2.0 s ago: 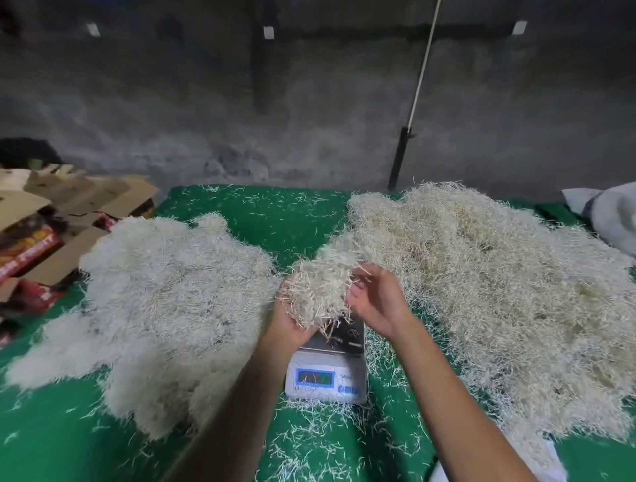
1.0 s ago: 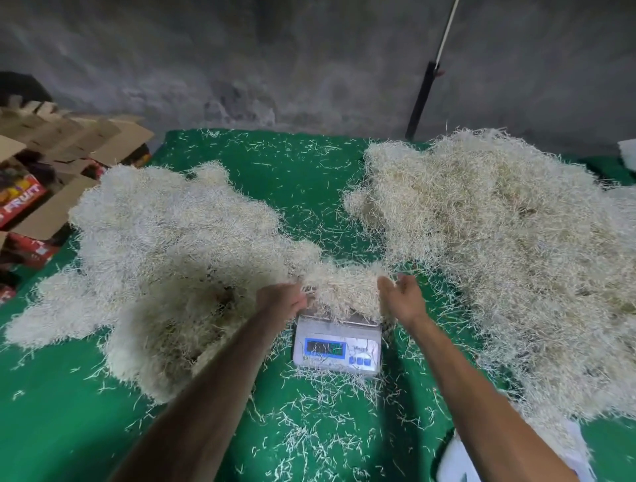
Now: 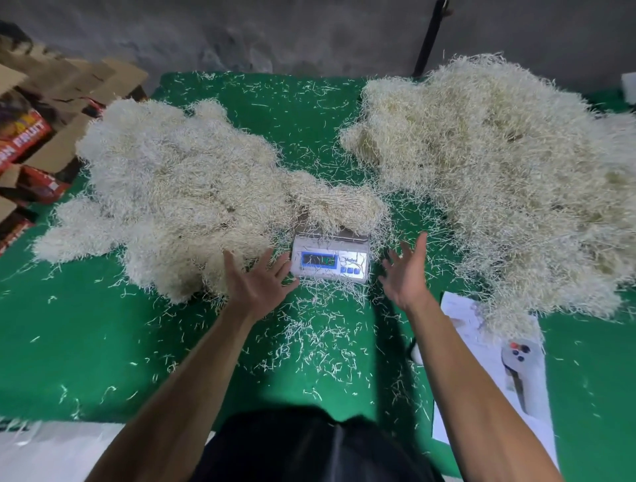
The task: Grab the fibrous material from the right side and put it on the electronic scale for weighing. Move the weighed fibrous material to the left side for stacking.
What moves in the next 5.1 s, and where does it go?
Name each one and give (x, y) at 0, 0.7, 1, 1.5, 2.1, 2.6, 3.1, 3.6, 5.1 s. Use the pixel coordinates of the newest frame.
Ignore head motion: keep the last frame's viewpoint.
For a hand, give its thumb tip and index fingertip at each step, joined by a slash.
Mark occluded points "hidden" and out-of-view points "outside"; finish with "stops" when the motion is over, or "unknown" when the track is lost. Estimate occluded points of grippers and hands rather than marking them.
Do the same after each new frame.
bunch of pale shredded fibers: (344, 210) (341, 205) (331, 208) (308, 186) (293, 125) (313, 115) (336, 192) (340, 198) (340, 198)
left hand: (229, 251)/(278, 251) (311, 200)/(309, 171) (318, 181)/(314, 182) (292, 169)/(299, 147) (283, 118)/(280, 101) (306, 109)/(293, 105) (259, 127)/(240, 132) (328, 85)/(296, 70) (307, 165)/(313, 173)
right hand: (422, 232)/(403, 241) (320, 206)/(323, 183) (325, 207)/(325, 187) (327, 191)/(331, 174) (304, 155)/(321, 132) (339, 107)/(337, 102) (353, 160)/(357, 171) (308, 124)/(310, 85) (387, 200)/(401, 208)

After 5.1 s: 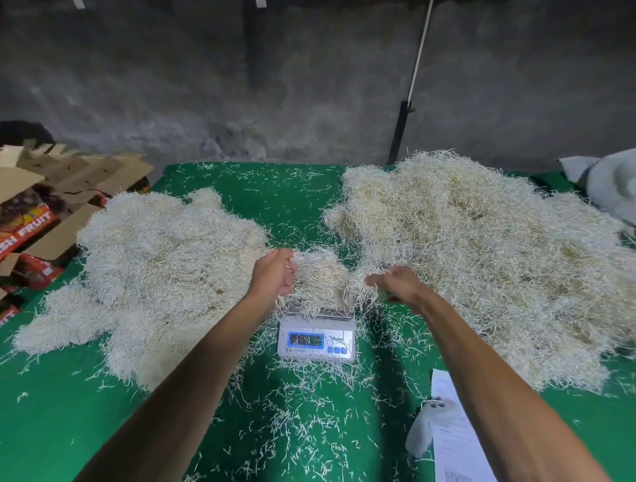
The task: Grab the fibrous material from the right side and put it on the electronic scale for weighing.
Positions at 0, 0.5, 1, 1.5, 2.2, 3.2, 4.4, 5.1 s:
bunch of pale shredded fibers: (320, 282) (320, 282) (320, 282) (317, 281) (320, 285) (320, 285) (319, 285) (282, 287)
left hand: (289, 254)/(295, 260) (333, 284)/(332, 273) (306, 293)/(309, 294) (307, 258)/(306, 238) (267, 200)/(265, 201) (289, 235)/(293, 244) (292, 257)/(280, 258) unknown
right hand: (366, 281)/(379, 288) (367, 274)/(372, 279) (379, 267)/(378, 271) (320, 258)/(330, 246) (342, 253)/(347, 258) (352, 231)/(351, 236) (343, 253)/(341, 266) (277, 291)/(272, 286)

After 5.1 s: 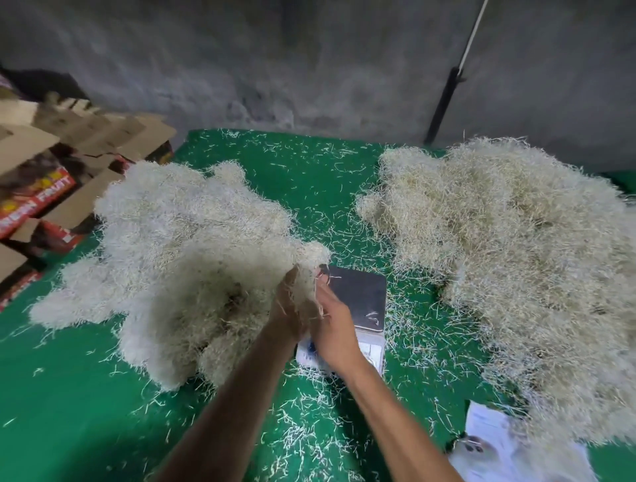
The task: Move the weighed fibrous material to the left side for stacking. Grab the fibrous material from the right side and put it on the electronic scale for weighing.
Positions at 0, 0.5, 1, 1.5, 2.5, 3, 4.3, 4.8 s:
bunch of pale shredded fibers: (308, 293) (309, 311) (269, 340) (293, 331) (330, 205) stops
right hand: (304, 303)/(297, 293) (303, 300)/(300, 270) (175, 353)/(188, 306) (219, 352)/(214, 321) (389, 238)/(406, 222) (452, 292)/(469, 269) (484, 278)/(476, 275) (473, 299)/(474, 291)

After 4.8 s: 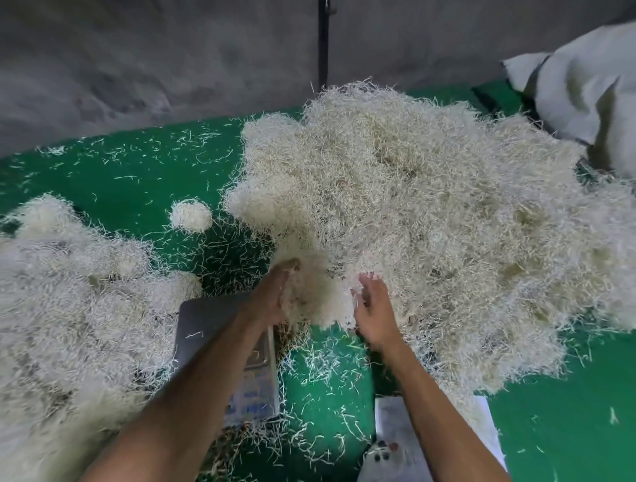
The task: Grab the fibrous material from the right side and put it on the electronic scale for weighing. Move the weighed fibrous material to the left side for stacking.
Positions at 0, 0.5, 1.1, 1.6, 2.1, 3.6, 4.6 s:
bunch of pale shredded fibers: (320, 290) (304, 292) (232, 201) (223, 279) (177, 314) (199, 333) (199, 333)
left hand: (311, 278)/(312, 280) (316, 279)/(307, 272) (252, 212)/(211, 182) (261, 295)/(271, 268) (146, 345)/(144, 294) (175, 478)/(165, 446) (175, 480)/(163, 446)
right hand: (354, 288)/(357, 275) (330, 296)/(335, 268) (410, 259)/(399, 270) (214, 247)/(235, 205) (181, 313)/(224, 275) (277, 469)/(299, 431) (273, 472)/(290, 434)

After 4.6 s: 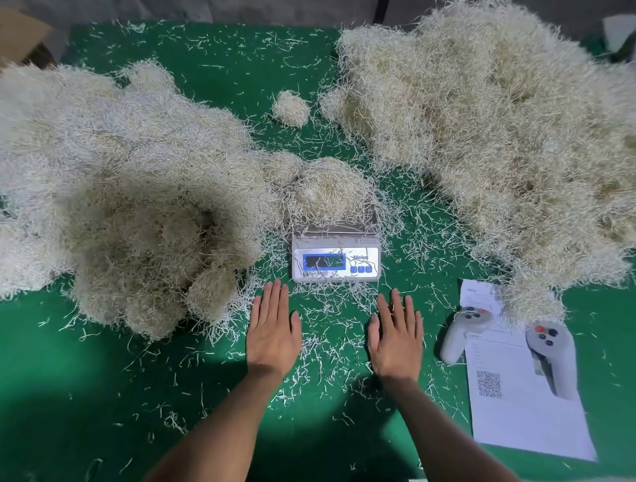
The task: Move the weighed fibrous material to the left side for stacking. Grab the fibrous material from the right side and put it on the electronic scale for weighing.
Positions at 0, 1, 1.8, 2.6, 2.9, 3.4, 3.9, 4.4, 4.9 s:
bunch of pale shredded fibers: (331, 192) (344, 186) (323, 183) (325, 189) (340, 184) (328, 196) (328, 196) (328, 196) (336, 191)
left hand: (293, 311)/(277, 289) (360, 197)/(351, 151) (337, 172)/(321, 155) (337, 186)/(321, 163) (362, 185)/(342, 160) (335, 262)/(298, 216) (312, 341)/(285, 309) (314, 340)/(289, 311) (348, 209)/(316, 166)
right hand: (377, 317)/(386, 297) (370, 203)/(372, 176) (455, 165)/(461, 160) (440, 155)/(437, 154) (423, 162)/(431, 175) (385, 238)/(378, 250) (358, 336)/(376, 310) (365, 328)/(369, 315) (377, 199)/(377, 181)

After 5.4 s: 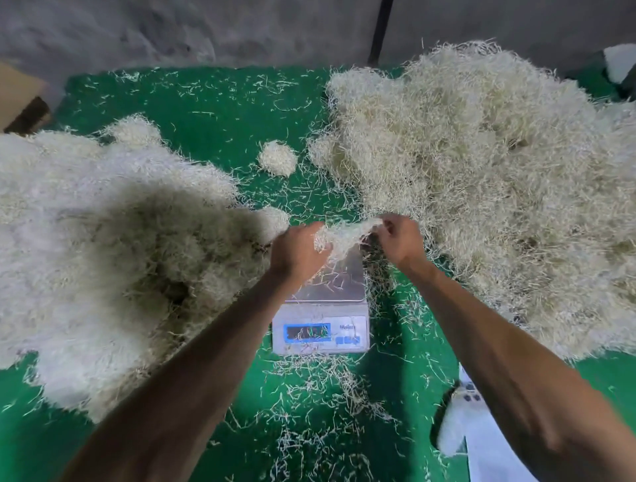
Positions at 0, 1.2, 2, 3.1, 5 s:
bunch of pale shredded fibers: (330, 244) (327, 255) (307, 273) (307, 273) hidden
left hand: (331, 245)/(316, 219) (322, 225)/(323, 237) (329, 375)/(329, 343) (279, 322)/(253, 293) unknown
right hand: (377, 229)/(376, 221) (414, 229)/(420, 234) (349, 355)/(347, 334) (356, 291)/(373, 278) unknown

